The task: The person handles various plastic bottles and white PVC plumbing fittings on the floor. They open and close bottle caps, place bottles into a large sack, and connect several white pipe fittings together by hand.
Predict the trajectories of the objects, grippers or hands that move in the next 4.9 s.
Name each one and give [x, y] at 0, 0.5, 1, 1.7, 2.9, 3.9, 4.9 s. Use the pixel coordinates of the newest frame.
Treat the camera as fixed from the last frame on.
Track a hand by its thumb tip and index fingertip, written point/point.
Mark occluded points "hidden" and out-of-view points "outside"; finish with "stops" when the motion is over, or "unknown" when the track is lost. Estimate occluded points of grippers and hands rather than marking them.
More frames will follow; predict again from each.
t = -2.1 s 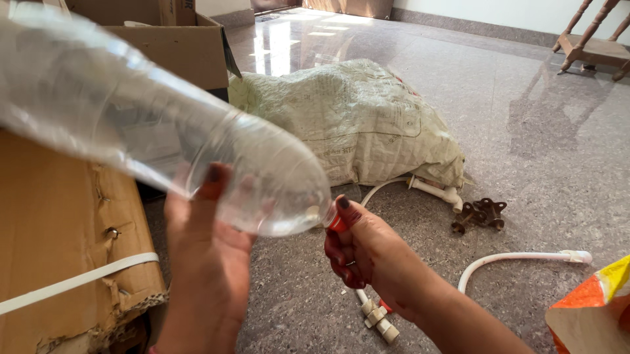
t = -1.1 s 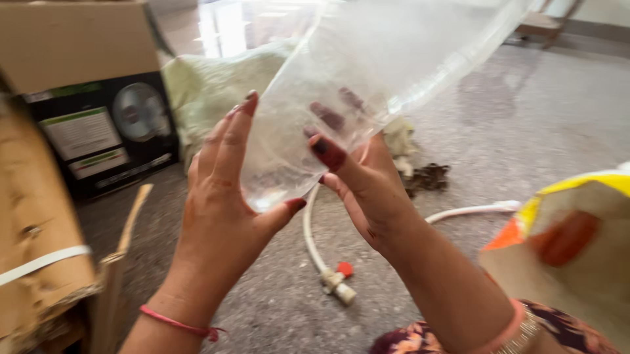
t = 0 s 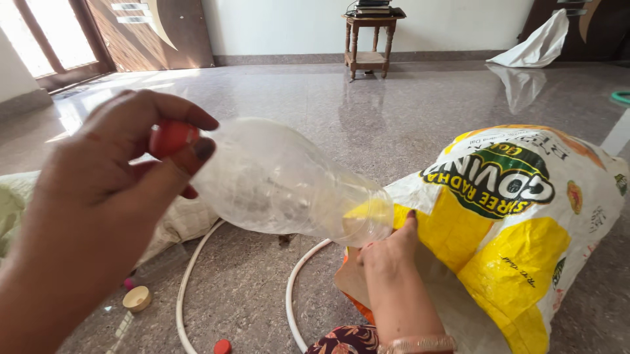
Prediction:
large clear plastic bottle with red cap: [285, 187] [288, 244] [334, 258] [339, 250] hidden hidden hidden
yellow and white printed sack: [512, 231] [504, 232] [511, 230] [508, 235] [496, 212] [421, 204] [421, 204]
left hand: [204, 148]/[209, 132] [233, 259]/[232, 244] [288, 285]/[281, 270] [304, 279]/[294, 262] [400, 203]/[393, 185] [365, 228]/[373, 210] unknown
right hand: [405, 210]/[383, 211] [438, 168]/[432, 163] [434, 156]/[419, 149] [416, 159]/[381, 152] [422, 154]/[408, 148] [342, 161]/[346, 143] unknown

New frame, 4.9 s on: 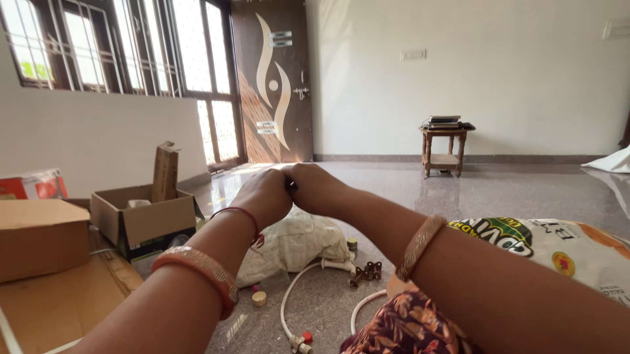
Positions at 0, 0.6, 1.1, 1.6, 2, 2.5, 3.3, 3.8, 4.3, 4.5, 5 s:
white plastic tap: [340, 265] [340, 265] [340, 265] [340, 265] [340, 265] [351, 283] [345, 285] stops
white hose with pink tap: [286, 295] [286, 295] [286, 295] [286, 295] [286, 295] [286, 295] [286, 295] [286, 295] [312, 291] [310, 296] [320, 309]
dark metal bracket: [373, 270] [373, 270] [373, 270] [373, 270] [373, 270] [373, 270] [383, 274] [355, 293] [337, 316] stops
left hand: [284, 190]/[289, 189] [267, 216]/[279, 207] [324, 259]/[327, 247] [367, 286]/[365, 276] [377, 298]/[376, 284] [368, 309]/[364, 306] [392, 299]/[394, 291] [359, 319]/[361, 321] [300, 314]/[300, 311] [295, 321]/[296, 320] [301, 339]/[309, 329]
right hand: [288, 189]/[280, 184] [276, 213]/[271, 205] [323, 249]/[320, 248] [371, 292]/[368, 282] [378, 289]/[386, 286] [370, 288]/[374, 285] [390, 293]/[393, 294] [362, 288]/[359, 291] [350, 308]/[351, 309] [356, 311]/[357, 313] [346, 349]/[341, 342]

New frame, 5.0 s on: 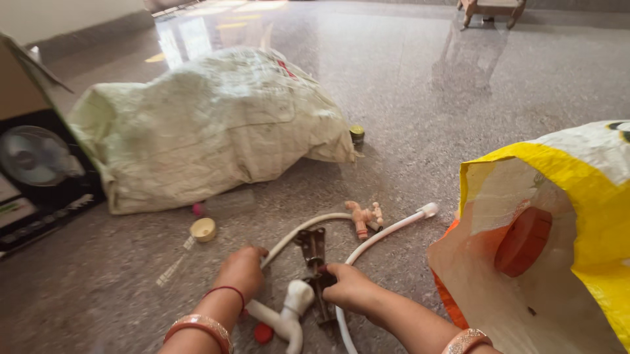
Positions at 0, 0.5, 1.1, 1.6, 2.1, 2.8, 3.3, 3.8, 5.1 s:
white plastic tap: [283, 317] [295, 311] [289, 270] [301, 258] [305, 269] [302, 263] [301, 261] [302, 259] [250, 230]
white hose with pink tap: [283, 241] [267, 250] stops
left hand: [251, 272]/[267, 251] [297, 339]/[279, 289] [274, 303]/[260, 260] [271, 280]/[259, 257] [261, 286]/[257, 283] [255, 281]/[255, 273] [261, 291]/[256, 287] [250, 282]/[252, 281] [203, 249]/[202, 237]
right hand: [328, 296]/[319, 273] [317, 294]/[303, 267] [304, 254]/[282, 279] [299, 248]/[288, 262] [279, 265]/[275, 292] [278, 260]/[272, 281] [275, 267]/[275, 286] [273, 263]/[270, 280] [268, 254]/[265, 243]

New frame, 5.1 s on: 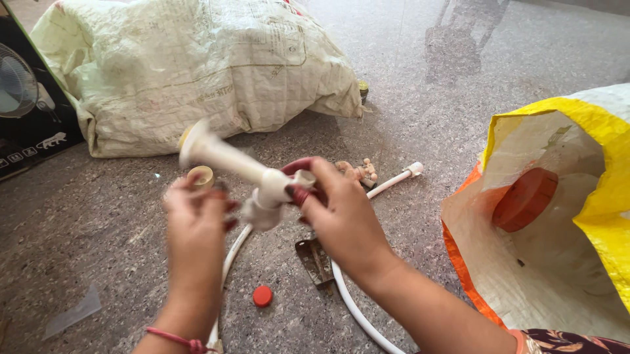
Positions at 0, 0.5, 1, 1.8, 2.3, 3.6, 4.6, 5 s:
white plastic tap: [256, 177] [263, 199] [291, 181] [299, 173] [297, 173] [273, 204] [275, 182] [295, 203]
left hand: [214, 186]/[209, 176] [203, 193]/[223, 191] [205, 168]/[232, 184] [199, 182]/[223, 166] [212, 183]/[225, 166] [223, 187]/[249, 193] [283, 208]/[276, 207] [296, 221]/[285, 210]
right hand: [291, 194]/[285, 183] [271, 214]/[278, 179] [307, 171]/[303, 188] [314, 166]/[311, 179] [313, 169]/[310, 182] [283, 192]/[285, 204] [332, 162]/[313, 182] [322, 171]/[305, 189]

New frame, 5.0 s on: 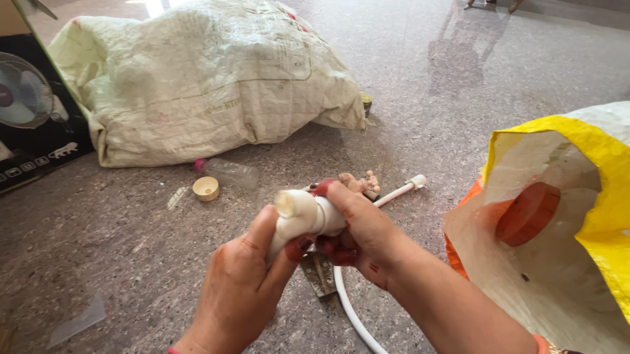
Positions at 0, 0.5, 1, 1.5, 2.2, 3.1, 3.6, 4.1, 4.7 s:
white plastic tap: [300, 216] [303, 210] [268, 239] [239, 243] [259, 203] [254, 198] [259, 199] [264, 188] [251, 198]
left hand: [302, 236]/[290, 223] [312, 234]/[314, 228] [260, 195]/[282, 211] [231, 200]/[255, 236] [242, 203]/[264, 205] [229, 200]/[255, 203] [222, 204]/[250, 209] [265, 213]/[262, 199] [257, 213]/[264, 209]
right hand: [326, 184]/[310, 202] [346, 177]/[327, 200] [292, 196]/[283, 201] [265, 240]/[256, 198] [294, 198]/[295, 193] [286, 224]/[281, 180] [289, 227]/[276, 183] [314, 178]/[301, 187] [295, 197]/[289, 170]

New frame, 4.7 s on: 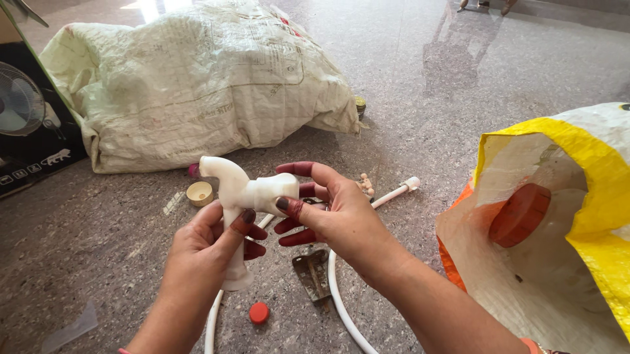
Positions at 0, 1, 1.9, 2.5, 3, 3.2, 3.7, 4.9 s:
white plastic tap: [239, 202] [293, 213] [250, 218] [236, 227] [197, 214] [212, 202] [228, 201] [232, 197]
left hand: [245, 217]/[254, 212] [291, 241]/[273, 210] [221, 199]/[225, 178] [215, 195]/[220, 187] [152, 214]/[157, 213] [157, 213]/[154, 216] [175, 189]/[177, 177] [201, 185]/[222, 209]
right hand: [282, 201]/[277, 173] [324, 178]/[307, 200] [283, 202]/[282, 205] [267, 214]/[269, 210] [243, 238]/[223, 221] [250, 232]/[235, 209] [304, 182]/[276, 189] [296, 180]/[287, 175]

